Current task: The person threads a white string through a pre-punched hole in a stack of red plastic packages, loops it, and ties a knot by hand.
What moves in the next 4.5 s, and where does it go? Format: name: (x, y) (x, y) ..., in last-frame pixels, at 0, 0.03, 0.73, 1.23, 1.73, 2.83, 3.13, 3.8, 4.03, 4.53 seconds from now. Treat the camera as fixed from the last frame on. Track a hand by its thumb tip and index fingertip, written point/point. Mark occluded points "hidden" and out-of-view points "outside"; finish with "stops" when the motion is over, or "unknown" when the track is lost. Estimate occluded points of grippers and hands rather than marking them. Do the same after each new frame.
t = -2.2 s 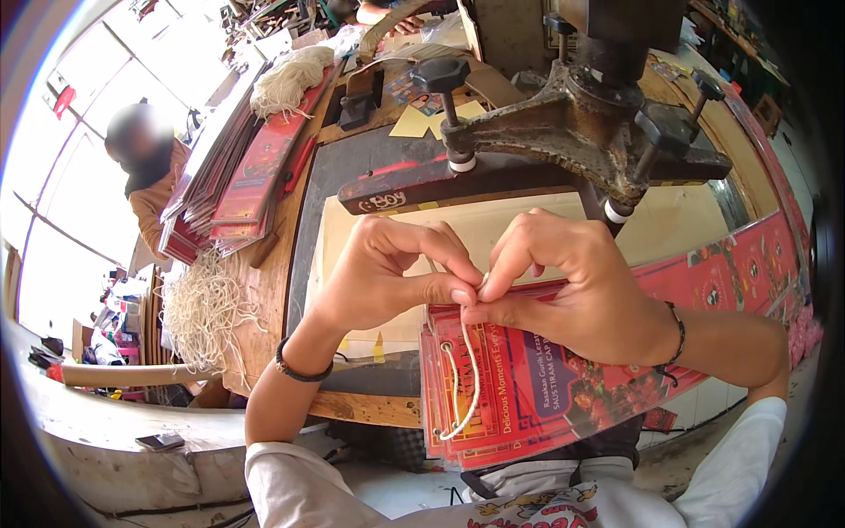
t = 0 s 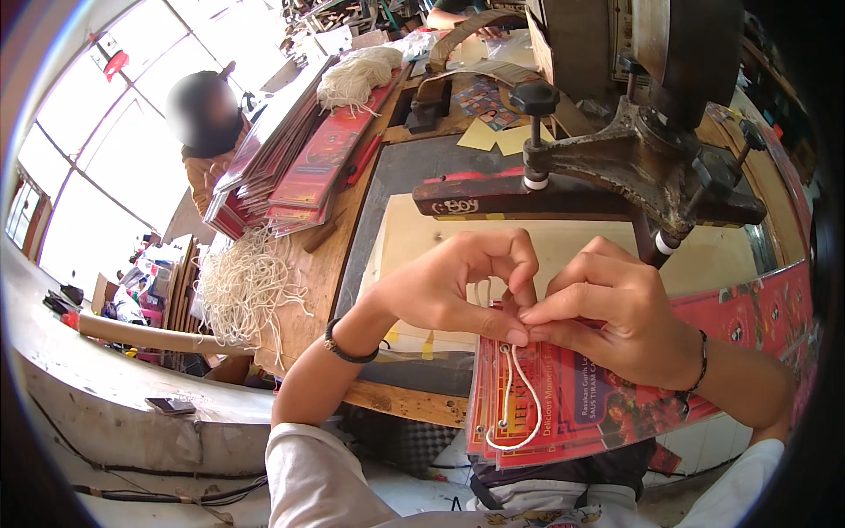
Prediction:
white string: (516, 362) (516, 361) (517, 350) (514, 344) (517, 348) (501, 329) (494, 325) (494, 340) (492, 347) (501, 336)
left hand: (519, 340)/(512, 292) (520, 340)/(512, 293) (522, 330)/(522, 315) (517, 293)/(520, 305) (515, 315)/(516, 304) (521, 304)/(526, 304) (531, 297)/(539, 294) (511, 299)/(510, 290) (511, 303)/(509, 293) (522, 308)/(523, 301)
right hand: (540, 336)/(542, 315) (541, 336)/(542, 315) (544, 318)/(554, 301) (538, 324)/(552, 310) (540, 318)/(552, 306) (545, 306)/(554, 295) (550, 303)/(553, 284) (544, 314)/(545, 287) (542, 317)/(549, 294) (547, 310)/(564, 294)

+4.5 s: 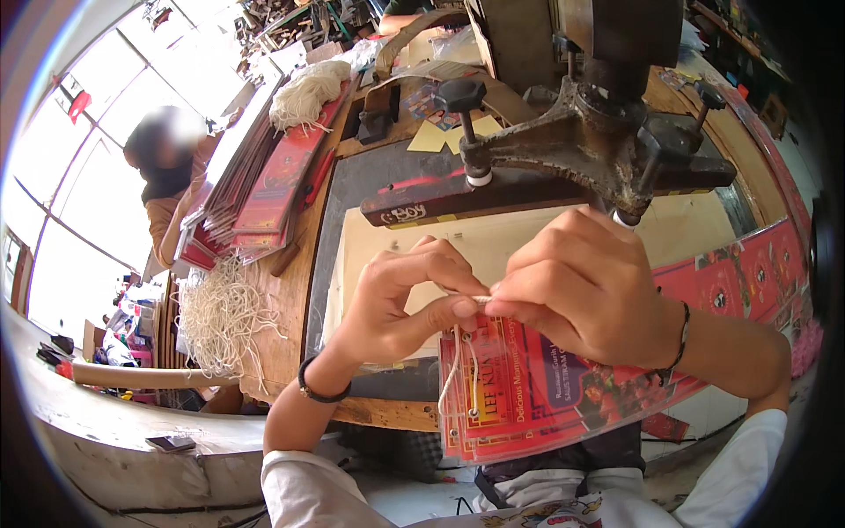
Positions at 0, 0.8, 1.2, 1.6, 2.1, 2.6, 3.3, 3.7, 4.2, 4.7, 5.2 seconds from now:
white string: (458, 338) (471, 342) (468, 340) (471, 334) (466, 334) (466, 331) (466, 336) (468, 337) (478, 333) (464, 334) (466, 335)
left hand: (477, 307)/(477, 300) (491, 319)/(501, 314) (484, 318)/(497, 311) (478, 302)/(491, 322) (472, 291)/(489, 289) (469, 302)/(491, 303) (481, 311)/(498, 268) (482, 311)/(495, 284) (476, 293)/(488, 292) (468, 286)/(482, 282) (470, 298)/(480, 298)
right hand: (501, 307)/(514, 289) (511, 269)/(518, 259) (514, 271)/(526, 260) (513, 272)/(524, 257) (513, 275)/(524, 260) (508, 284)/(533, 274) (500, 299)/(519, 285) stops

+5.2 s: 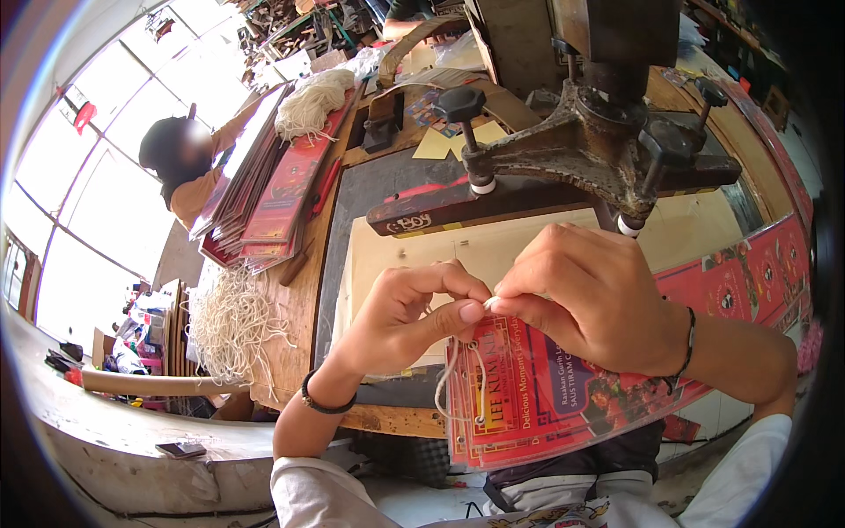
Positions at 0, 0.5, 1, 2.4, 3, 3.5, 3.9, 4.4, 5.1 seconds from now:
white string: (471, 345) (471, 346) (474, 351) (478, 360) (476, 356) (464, 337) (456, 338) (467, 337) (470, 345)
left hand: (475, 307)/(486, 307) (476, 304)/(485, 302) (480, 334)/(487, 326) (479, 357)/(495, 347) (481, 346)/(492, 332) (457, 349)/(491, 279) (476, 312)/(490, 299) (477, 312)/(493, 322) (463, 305)/(463, 322)
right hand: (503, 308)/(525, 293) (507, 305)/(520, 286) (522, 290)/(528, 274) (528, 283)/(538, 266) (503, 313)/(511, 297) (509, 310)/(516, 293) (509, 303)/(514, 285) (515, 283)/(521, 266) (504, 312)/(501, 264)

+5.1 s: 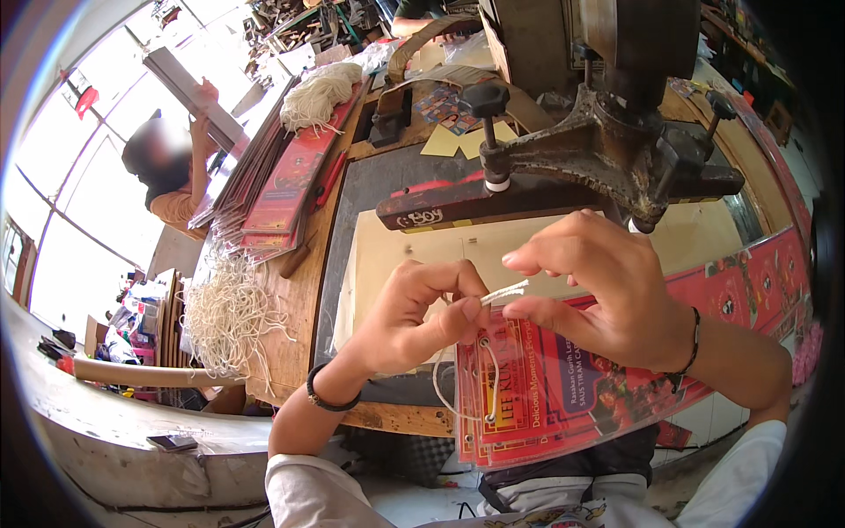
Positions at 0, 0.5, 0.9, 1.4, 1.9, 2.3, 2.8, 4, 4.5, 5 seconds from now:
white string: (483, 343) (483, 342) (483, 343) (481, 340) (472, 322) (479, 341) (484, 345) (476, 337) (479, 332) (481, 332)
left hand: (477, 302)/(474, 320) (482, 323)/(480, 324) (483, 323)/(471, 327) (475, 313)/(462, 324) (487, 287)/(508, 285) (489, 310)/(510, 297) (497, 333)/(519, 320) (492, 299)/(481, 289) (488, 297)/(478, 288) (485, 292)/(481, 286)
right hand: (519, 310)/(519, 262) (522, 306)/(521, 266) (527, 301)/(518, 263) (532, 302)/(517, 281) (536, 295)/(523, 276) (535, 280)/(533, 260) (539, 282)/(542, 260) (517, 315)/(520, 297) (512, 314)/(522, 298) (509, 326)/(513, 295)

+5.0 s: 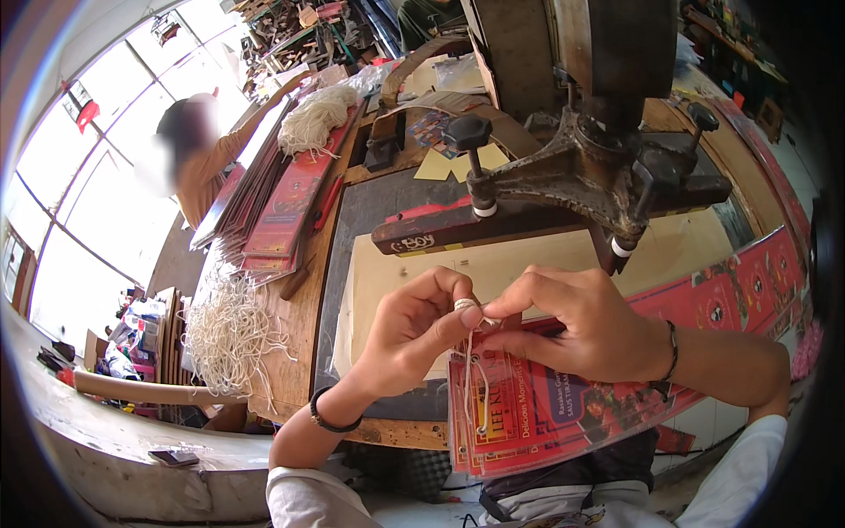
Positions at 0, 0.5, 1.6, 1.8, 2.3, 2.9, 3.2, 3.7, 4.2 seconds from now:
white string: (470, 348) (472, 351) (468, 358) (468, 360) (472, 363) (485, 374) (479, 370) (472, 363) (469, 363)
left hand: (472, 312)/(470, 305) (478, 323)/(470, 306) (476, 333)/(469, 319) (477, 336)/(472, 325) (469, 352)/(460, 333) (478, 359)/(476, 345) (475, 355)/(475, 342) (472, 344)/(476, 331) (471, 345)/(481, 330)
right hand: (496, 343)/(499, 313) (505, 331)/(502, 315) (502, 350)/(502, 333) (507, 359)/(499, 349) (498, 358)/(489, 339) (507, 371)/(512, 363) (501, 368)/(511, 357) (503, 364)/(496, 349) (513, 357)/(491, 347)

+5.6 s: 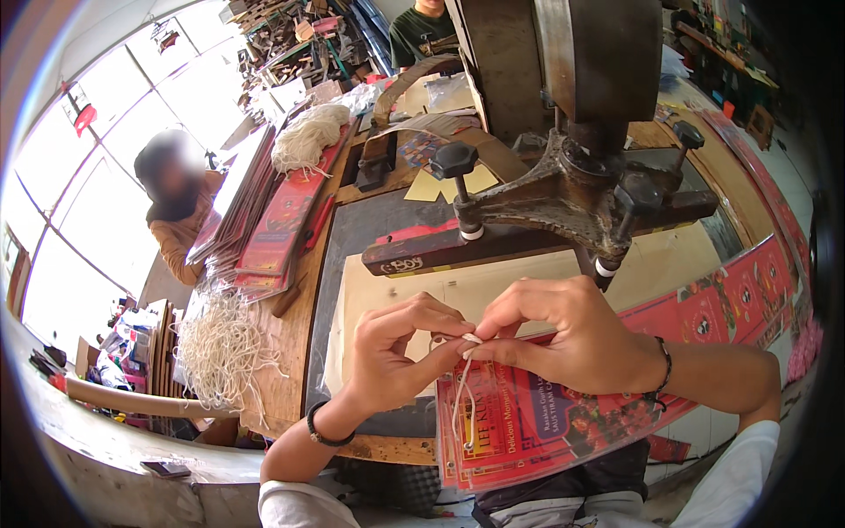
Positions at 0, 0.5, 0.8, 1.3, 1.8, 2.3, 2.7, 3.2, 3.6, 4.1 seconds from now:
white string: (466, 370) (472, 376) (470, 385) (468, 394) (468, 396) (473, 386) (471, 387) (470, 399) (468, 402) (464, 406)
left hand: (464, 342)/(466, 324) (470, 348)/(465, 332) (474, 354)/(470, 339) (479, 356)/(477, 346) (480, 363)/(481, 351) (471, 360)/(468, 329) (472, 361)/(483, 341) (470, 384)/(476, 371) (467, 382)/(478, 371) (475, 392)/(479, 374)
right hand: (489, 351)/(486, 333) (490, 353)/(495, 331) (500, 360)/(506, 341) (499, 352)/(505, 337) (500, 354)/(500, 338) (498, 354)/(497, 342) (500, 357)/(487, 350) (498, 381)/(483, 380) stops

